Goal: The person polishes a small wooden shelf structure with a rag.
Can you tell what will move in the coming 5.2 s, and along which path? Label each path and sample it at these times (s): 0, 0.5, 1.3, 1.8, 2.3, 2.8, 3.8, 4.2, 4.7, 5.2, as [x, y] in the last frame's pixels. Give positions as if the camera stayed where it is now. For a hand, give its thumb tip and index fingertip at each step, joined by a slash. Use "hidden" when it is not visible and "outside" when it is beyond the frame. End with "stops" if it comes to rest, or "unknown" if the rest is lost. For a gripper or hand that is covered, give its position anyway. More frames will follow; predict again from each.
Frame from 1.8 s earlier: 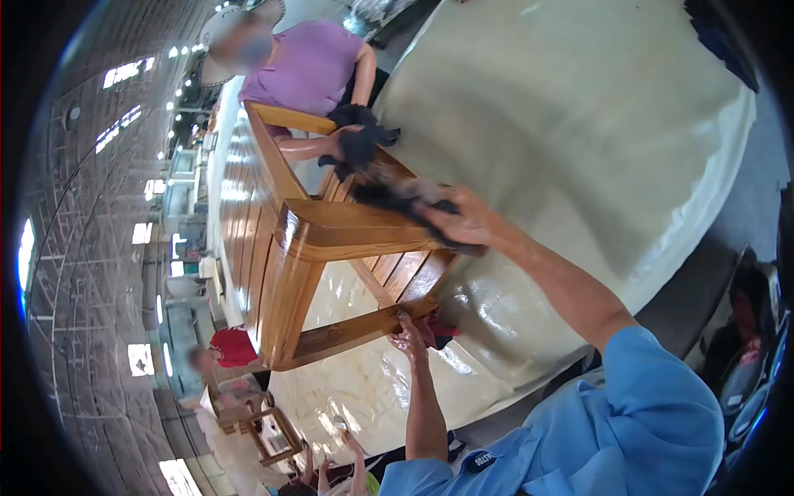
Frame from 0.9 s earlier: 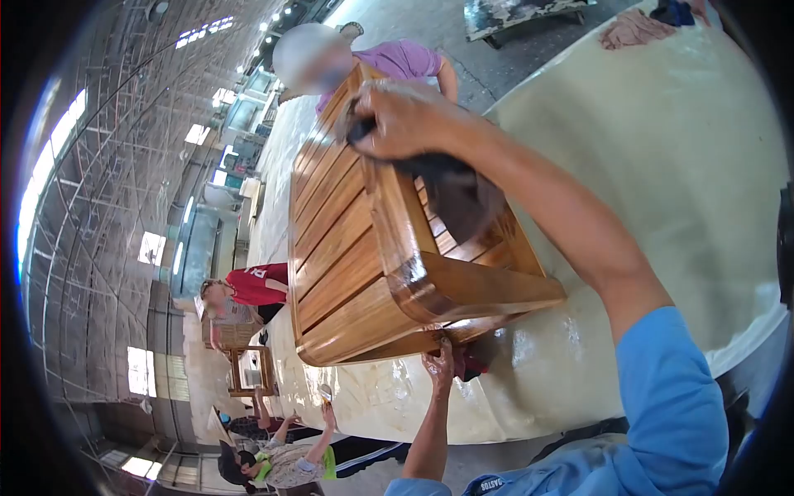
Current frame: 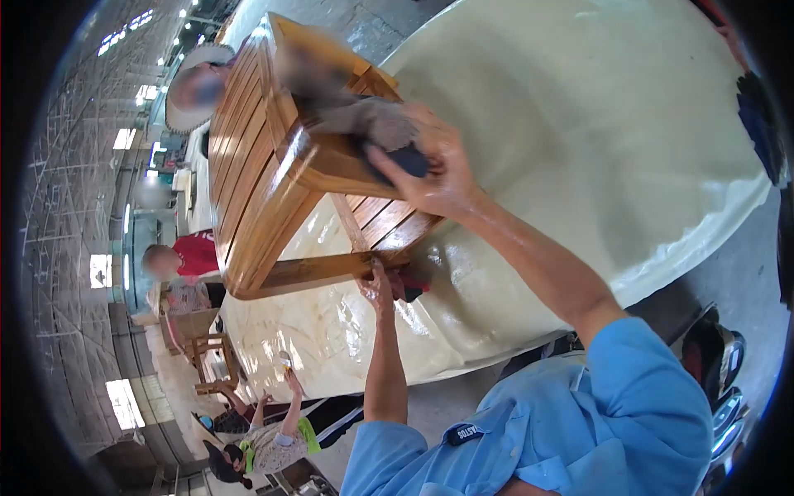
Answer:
small slatted wooden shelf: [310, 174] [320, 185] [307, 196] [307, 203] [322, 202] [304, 188] [304, 188] [308, 181] [374, 105] outside
black and gray rag: [378, 136] [482, 210] [335, 247] [389, 261] [403, 276] [461, 236] [415, 316] [416, 311] stops
pink and navy rag: [409, 285] [417, 292] [363, 289] [391, 286] [385, 324] [373, 352] [389, 321] [390, 322] [391, 317] [395, 318]
left hand: [374, 259]/[360, 256] [401, 288]/[387, 282] [321, 274]/[327, 256] [380, 286]/[385, 282] [385, 342]/[393, 337] [362, 365]/[373, 361] [428, 329]/[405, 323] [429, 323]/[402, 319] [426, 318]/[406, 313] [428, 321]/[400, 318]
right hand: [375, 158]/[371, 138] [485, 198]/[491, 186] [337, 248]/[336, 238] [399, 269]/[401, 258] [412, 258]/[413, 250] [475, 229]/[463, 213] [483, 233]/[505, 198] [424, 198]/[432, 157] [505, 143]/[514, 108] unknown

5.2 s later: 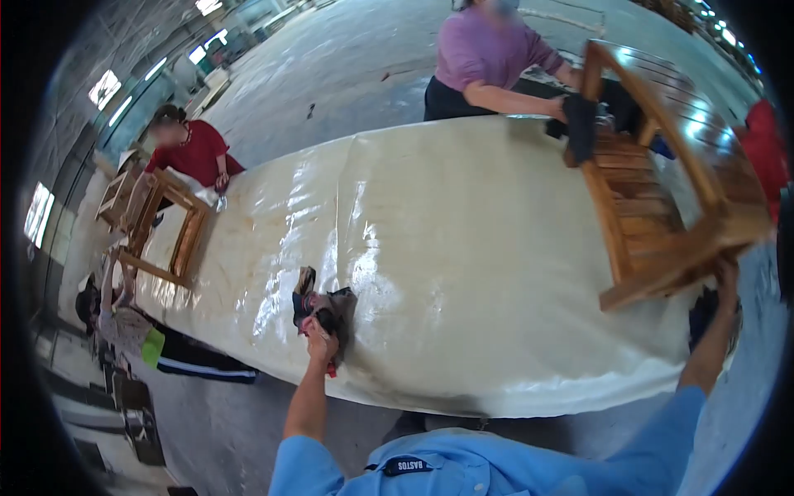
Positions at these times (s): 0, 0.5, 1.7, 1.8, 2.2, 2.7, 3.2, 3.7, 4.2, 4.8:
small slatted wooden shelf: [664, 180] [673, 209] [535, 268] stops
black and gray rag: [334, 316] [331, 314] [350, 328] [358, 326] [367, 324] [367, 324] [367, 324] [368, 325] [359, 316] [293, 325]
pink and navy rag: [309, 312] [309, 313] [310, 334] [296, 335] [231, 333] [280, 325] [428, 335] [473, 342] [475, 341] [485, 336]
left hand: [333, 331]/[313, 315] [330, 329]/[314, 316] [313, 346]/[312, 323] [288, 341]/[287, 321] [219, 341]/[223, 305] [265, 327]/[267, 283] [283, 318]/[282, 290] [356, 346]/[358, 313] [341, 329]/[338, 305] [290, 339]/[276, 322]
right hand: [719, 257]/[719, 249] [733, 293]/[738, 287] [351, 329]/[356, 315] [361, 325]/[366, 312] [258, 339]/[271, 292] [279, 342]/[293, 301] [417, 337]/[437, 320] [462, 347]/[479, 343] [463, 347]/[483, 342] [474, 344]/[495, 338]

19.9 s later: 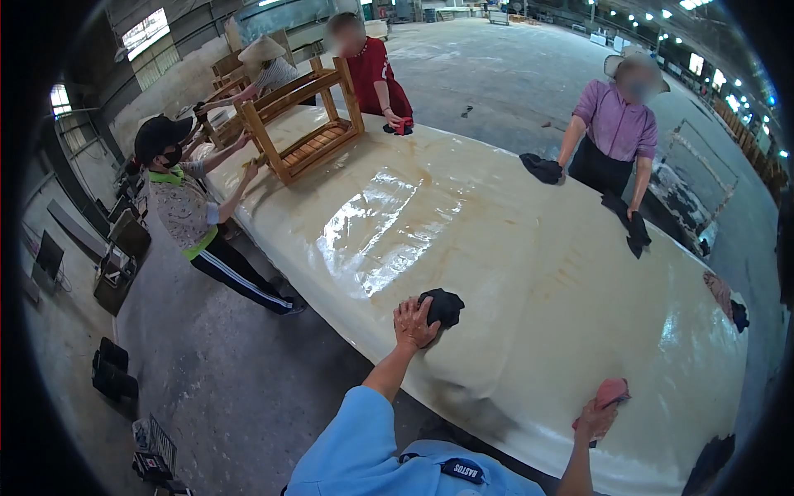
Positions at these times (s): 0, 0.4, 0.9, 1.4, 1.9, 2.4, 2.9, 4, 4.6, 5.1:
black and gray rag: [442, 308] [442, 308] [442, 308] [441, 308] [441, 308] [442, 307] [442, 307] [440, 309] [425, 301] [424, 299]
pink and navy rag: [609, 398] [609, 398] [610, 398] [610, 398] [610, 399] [610, 398] [610, 397] [608, 398] [521, 337] [437, 288]
right hand: [597, 402]/[616, 404] [597, 402]/[616, 404] [597, 402]/[617, 404] [596, 402]/[616, 404] [597, 402]/[615, 405] [597, 402]/[616, 404] [596, 402]/[616, 405] [597, 401]/[617, 403] [512, 344]/[533, 336] [423, 299]/[425, 300]

